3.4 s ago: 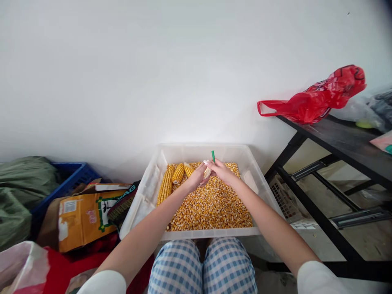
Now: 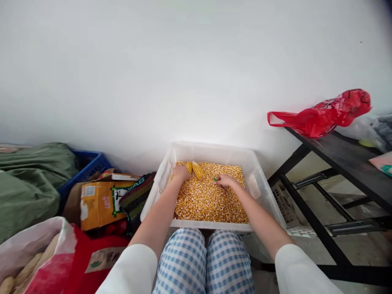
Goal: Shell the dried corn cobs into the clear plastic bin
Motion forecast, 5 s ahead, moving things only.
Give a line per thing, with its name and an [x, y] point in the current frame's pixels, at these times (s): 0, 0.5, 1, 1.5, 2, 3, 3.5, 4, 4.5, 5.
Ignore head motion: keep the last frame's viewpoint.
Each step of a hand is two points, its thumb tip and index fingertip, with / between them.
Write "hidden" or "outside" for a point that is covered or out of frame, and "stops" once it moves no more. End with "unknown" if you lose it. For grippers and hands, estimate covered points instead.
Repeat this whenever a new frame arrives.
green-handled screwdriver: [217, 179] [217, 170] [225, 158] [231, 154] [228, 163] [230, 157] [227, 162] [228, 166] stops
short yellow corn cob: [198, 171] [198, 171] [205, 166] [204, 156] [205, 156] [202, 152] [207, 157] stops
left hand: [193, 173]/[188, 169] [193, 170]/[187, 169] [209, 168]/[208, 169] [202, 143]/[211, 151] [202, 143]/[211, 149] [199, 142]/[204, 144] [207, 147]/[215, 151] stops
right hand: [215, 184]/[219, 183] [214, 172]/[219, 177] [222, 155]/[222, 160] [231, 152]/[228, 154] [227, 163]/[220, 161] [234, 158]/[227, 157] [230, 163]/[225, 162] [231, 166]/[226, 167] [232, 165]/[228, 167] [231, 165]/[224, 166]

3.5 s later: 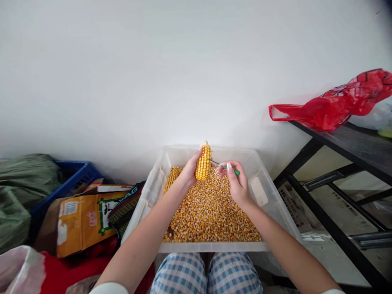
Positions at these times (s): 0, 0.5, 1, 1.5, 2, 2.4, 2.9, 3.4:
green-handled screwdriver: [225, 167] [228, 173] [229, 173] [229, 174] [228, 172] [228, 175] [225, 162] [211, 159]
left hand: [202, 149]/[212, 154] [205, 150]/[213, 156] [205, 150]/[213, 156] [205, 151]/[213, 156] [207, 152]/[213, 161] [207, 153]/[214, 162] [207, 153]/[211, 158] unknown
right hand: [229, 168]/[223, 167] [230, 172]/[225, 173] [232, 171]/[227, 173] [230, 170]/[222, 173] [229, 170]/[221, 174] [224, 172]/[218, 176] [239, 152]/[227, 158] [222, 142]/[213, 155]

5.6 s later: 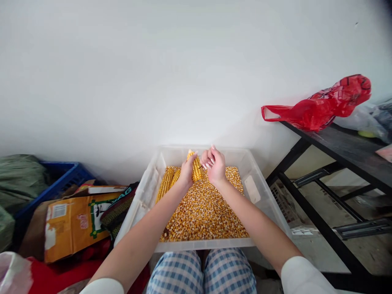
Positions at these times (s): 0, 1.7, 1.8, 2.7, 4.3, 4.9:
right hand: [218, 144]/[214, 161] [218, 145]/[219, 158] [219, 145]/[219, 158] [214, 149]/[210, 165] [214, 149]/[211, 164] [210, 149]/[210, 162]

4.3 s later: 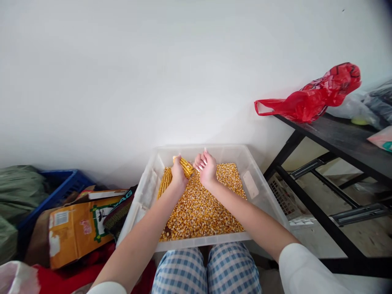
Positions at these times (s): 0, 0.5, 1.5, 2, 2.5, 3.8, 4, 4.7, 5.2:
green-handled screwdriver: hidden hidden hidden hidden hidden [187, 170] [205, 160] stops
short yellow corn cob: hidden [186, 162] [176, 161] [177, 162] [177, 160] [174, 159] [180, 159] [192, 162] [192, 162]
right hand: [208, 147]/[207, 162] [204, 147]/[206, 160] [183, 161]/[184, 167] [185, 163]/[181, 167] [186, 159]/[183, 166] [184, 160]/[184, 168] [206, 144]/[206, 157] [224, 136]/[220, 155] [222, 138]/[218, 157]

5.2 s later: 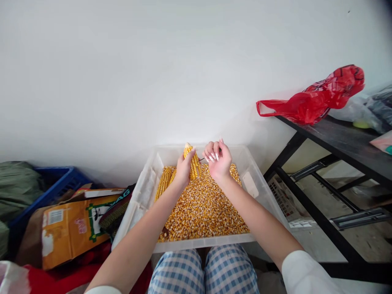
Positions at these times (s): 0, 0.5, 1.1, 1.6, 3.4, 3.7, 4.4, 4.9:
green-handled screwdriver: [206, 157] [205, 157] [202, 159] [203, 161] [195, 167] [196, 168] [205, 159] [208, 154]
short yellow corn cob: [192, 162] [192, 162] [191, 166] [194, 168] [183, 159] [181, 158] [182, 158] [194, 164]
left hand: [195, 150]/[195, 153] [196, 150]/[195, 153] [193, 153]/[193, 156] [197, 155]/[197, 157] [181, 148]/[182, 150] [176, 145]/[181, 149] [182, 145]/[183, 148] [197, 152]/[198, 156]
right hand: [223, 138]/[219, 157] [224, 139]/[217, 158] [219, 139]/[214, 157] [214, 139]/[211, 156] [186, 157]/[187, 161] [190, 154]/[187, 160] [211, 141]/[212, 152] [230, 135]/[223, 153]

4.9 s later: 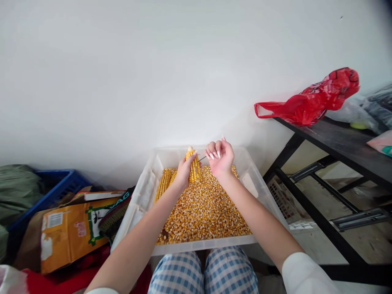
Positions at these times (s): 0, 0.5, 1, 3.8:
green-handled screwdriver: [206, 156] [206, 157] [205, 159] [193, 165]
short yellow corn cob: [194, 166] [194, 166] [194, 168] [183, 162]
left hand: [196, 154]/[197, 157] [196, 154]/[198, 158] [198, 155]/[199, 159] [175, 149]/[186, 156]
right hand: [228, 137]/[221, 155] [224, 139]/[221, 156] [212, 144]/[215, 162] [184, 163]/[179, 162]

